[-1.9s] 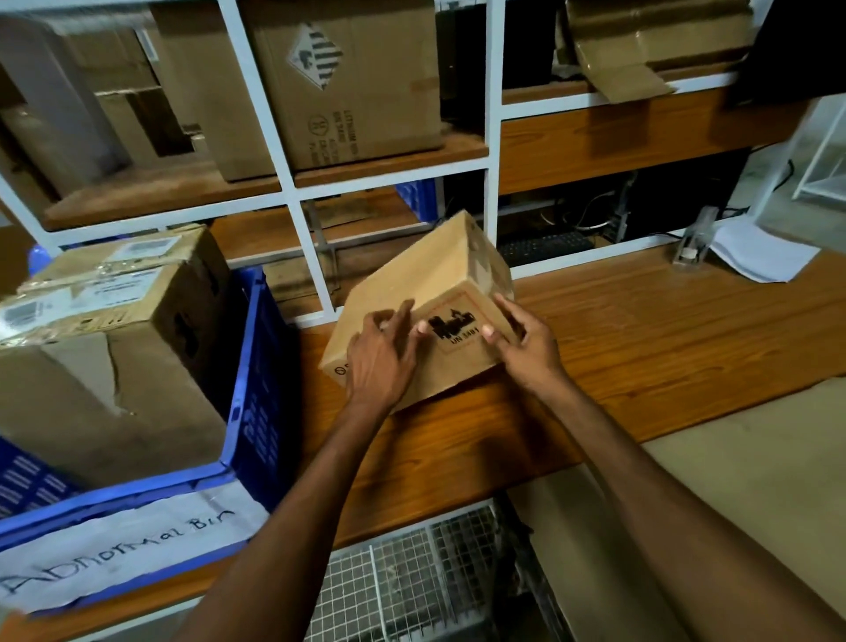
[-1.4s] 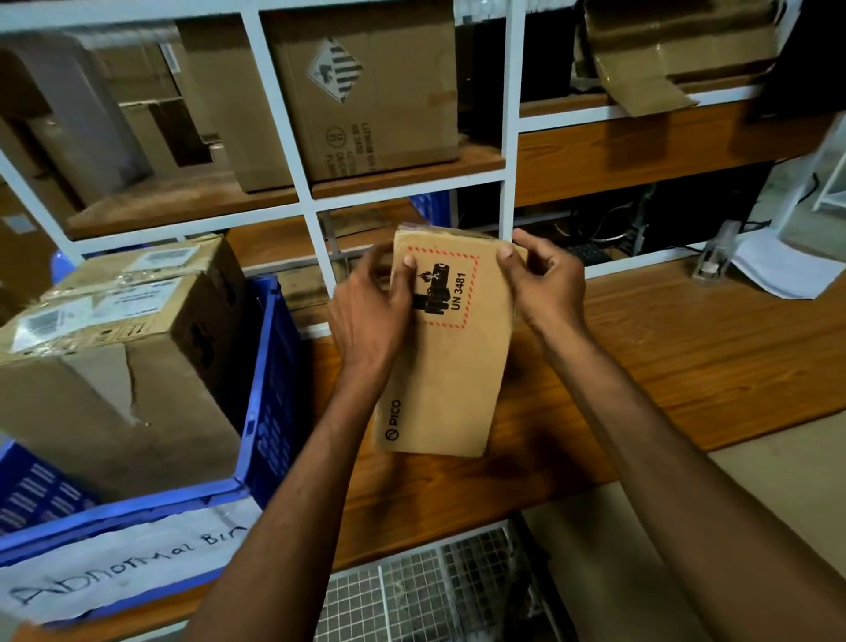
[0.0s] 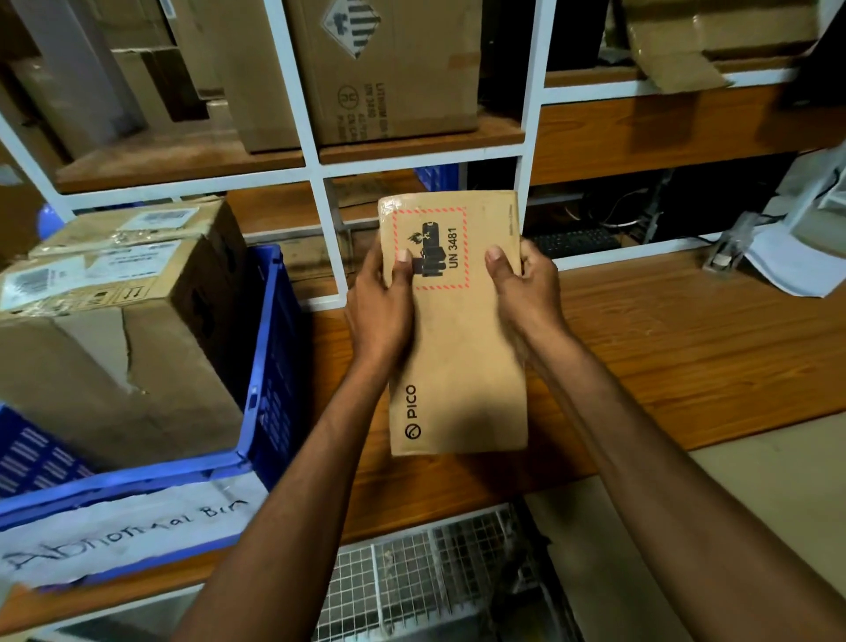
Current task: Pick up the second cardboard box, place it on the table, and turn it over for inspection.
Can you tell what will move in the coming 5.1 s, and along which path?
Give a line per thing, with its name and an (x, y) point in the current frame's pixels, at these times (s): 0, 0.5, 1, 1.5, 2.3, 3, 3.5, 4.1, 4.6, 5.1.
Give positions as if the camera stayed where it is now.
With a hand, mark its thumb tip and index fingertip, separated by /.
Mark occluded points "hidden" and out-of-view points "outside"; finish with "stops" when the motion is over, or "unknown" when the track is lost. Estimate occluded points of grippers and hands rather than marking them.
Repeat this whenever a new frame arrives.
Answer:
cardboard box with PICO logo: (453, 323) (453, 318) (452, 311) (451, 297) (448, 284) (443, 279) (451, 288) (402, 336) (366, 314) (364, 312)
left hand: (400, 254)/(392, 243) (416, 267)/(388, 247) (435, 298)/(384, 254) (436, 314)/(387, 282) (425, 315)/(396, 293) (428, 367)/(396, 318) (460, 359)/(420, 309) (439, 354)/(430, 311) (337, 359)/(337, 317) (345, 357)/(338, 317)
right hand: (499, 253)/(496, 247) (479, 269)/(497, 252) (458, 304)/(502, 264) (454, 300)/(495, 269) (457, 323)/(491, 289) (492, 365)/(506, 315) (533, 324)/(532, 292) (469, 316)/(454, 336) (410, 313)/(424, 296) (412, 308)/(419, 299)

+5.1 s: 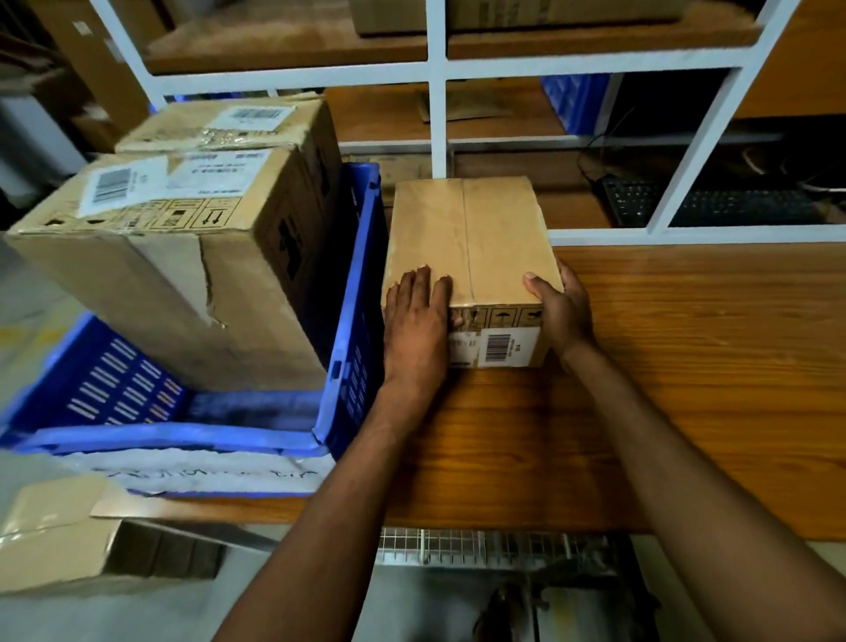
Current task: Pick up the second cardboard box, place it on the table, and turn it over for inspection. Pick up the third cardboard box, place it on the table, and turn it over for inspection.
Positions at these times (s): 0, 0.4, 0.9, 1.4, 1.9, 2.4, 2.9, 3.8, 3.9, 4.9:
cardboard box with PICO logo: (471, 269) (456, 292) stops
taped cardboard box with torn label: (95, 540) (95, 540) (95, 540) (95, 540) (72, 532) (103, 531) outside outside outside (671, 480)
left hand: (440, 322)/(440, 271) (411, 362)/(403, 311) outside outside outside (7, 569)/(16, 579) outside outside outside (628, 518)/(527, 372)
right hand: (532, 275)/(541, 263) (525, 349)/(556, 325) outside outside (43, 515)/(58, 478) (60, 515)/(92, 477) outside outside outside outside

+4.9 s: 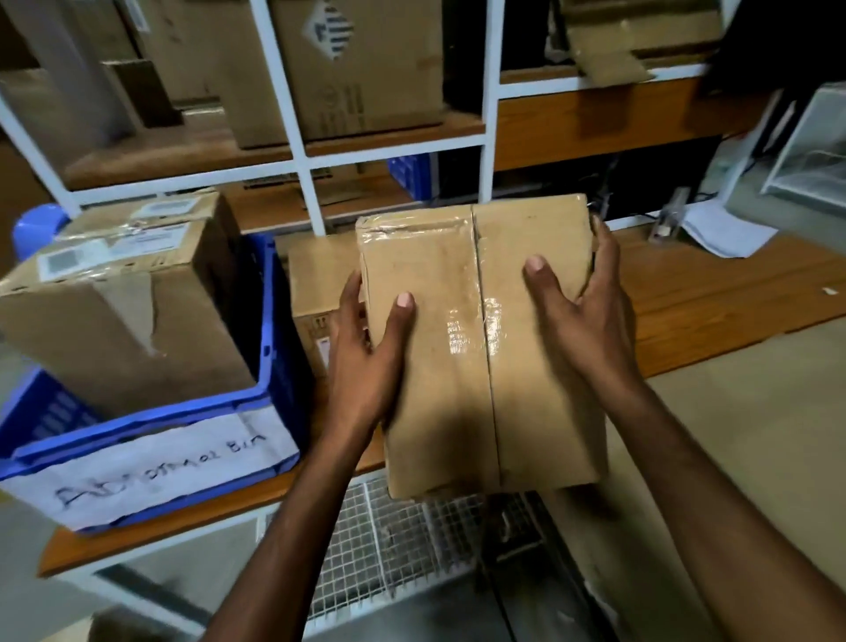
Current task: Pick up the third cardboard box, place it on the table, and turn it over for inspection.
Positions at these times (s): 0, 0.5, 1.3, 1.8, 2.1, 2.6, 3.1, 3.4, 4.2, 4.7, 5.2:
taped cardboard box with torn label: (485, 347) (521, 360) (520, 351) (515, 344) (515, 339) (515, 329) stops
left hand: (408, 295)/(368, 271) (479, 224)/(434, 226) (486, 274)/(436, 228) (461, 287)/(420, 242) (495, 299)/(419, 249) (469, 293)/(423, 255) (488, 315)/(422, 267) (513, 332)/(434, 271) (444, 325)/(431, 303) (500, 349)/(438, 301) (501, 365)/(449, 306)
right hand: (545, 260)/(604, 217) (582, 239)/(589, 225) (557, 273)/(600, 215) (558, 274)/(585, 252) (530, 295)/(601, 250) (580, 283)/(585, 277) (536, 310)/(592, 277) (518, 333)/(599, 276) (587, 322)/(576, 332) (530, 348)/(598, 306) (541, 375)/(585, 307)

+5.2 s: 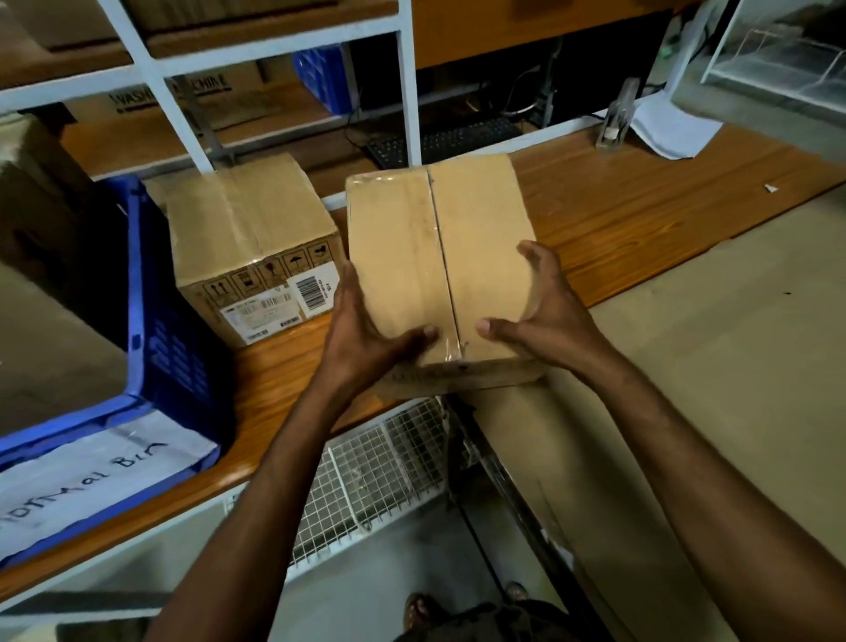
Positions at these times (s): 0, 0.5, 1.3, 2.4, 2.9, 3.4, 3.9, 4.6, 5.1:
taped cardboard box with torn label: (443, 275) (456, 297) (458, 300) (488, 258) (485, 228) (487, 227) (486, 224) (477, 224) (481, 211)
left hand: (434, 328)/(367, 259) (381, 306)/(363, 279) (376, 329)/(368, 299) (457, 183)/(349, 133) (462, 178)/(392, 114) (402, 132)/(399, 121) (424, 188)/(364, 114) (482, 191)/(448, 142) (482, 256)/(467, 185)
right hand: (482, 332)/(527, 243) (538, 293)/(553, 268) (554, 315)/(551, 290) (508, 191)/(613, 132) (508, 188)/(601, 105) (544, 139)/(595, 101) (546, 172)/(580, 121) (506, 191)/(545, 131) (504, 233)/(510, 183)

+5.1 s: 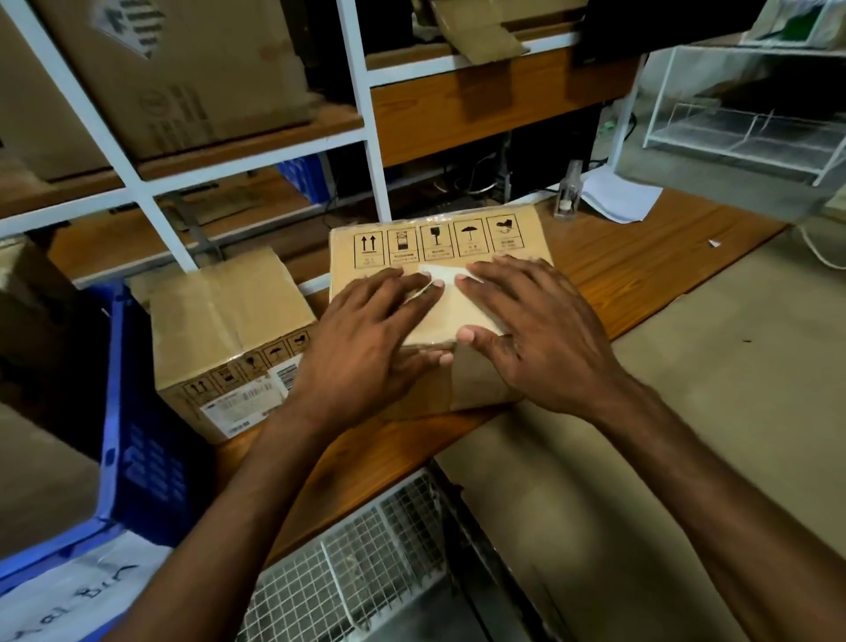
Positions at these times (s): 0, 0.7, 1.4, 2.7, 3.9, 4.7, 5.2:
taped cardboard box with torn label: (443, 304) (439, 304) (439, 308) (499, 367) stops
left hand: (447, 347)/(429, 281) (408, 324)/(385, 298) (400, 296)/(368, 227) (443, 236)/(440, 252) (447, 264)/(387, 240) (457, 293)/(378, 250) (408, 307)/(375, 274)
right hand: (465, 326)/(467, 276) (481, 316)/(497, 289) (484, 258)/(487, 216) (518, 290)/(532, 246) (534, 260)/(570, 215) (523, 293)/(586, 241) (577, 302)/(575, 282)

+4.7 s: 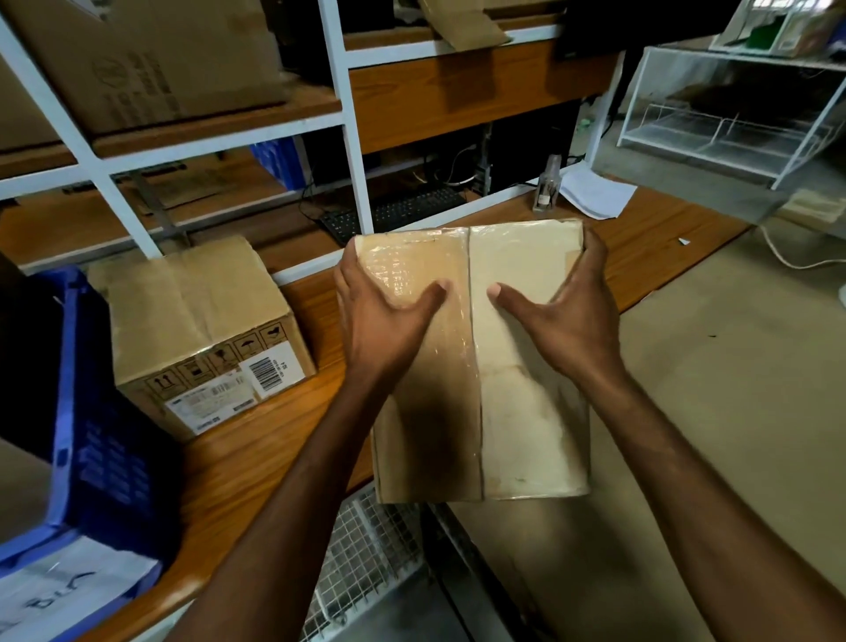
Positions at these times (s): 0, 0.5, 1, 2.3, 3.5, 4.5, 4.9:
taped cardboard box with torn label: (476, 361) (477, 358) (473, 339) (469, 328) (466, 344) (435, 302) (436, 301)
left hand: (438, 284)/(355, 237) (387, 298)/(352, 263) (451, 338)/(362, 282) (409, 386)/(375, 349) (389, 366)/(381, 342) (397, 226)/(316, 224) (416, 258)/(323, 227)
right hand: (504, 285)/(568, 234) (557, 295)/(555, 275) (490, 333)/(560, 280) (548, 375)/(546, 361) (550, 355)/(543, 343) (467, 224)/(540, 210) (461, 253)/(534, 217)

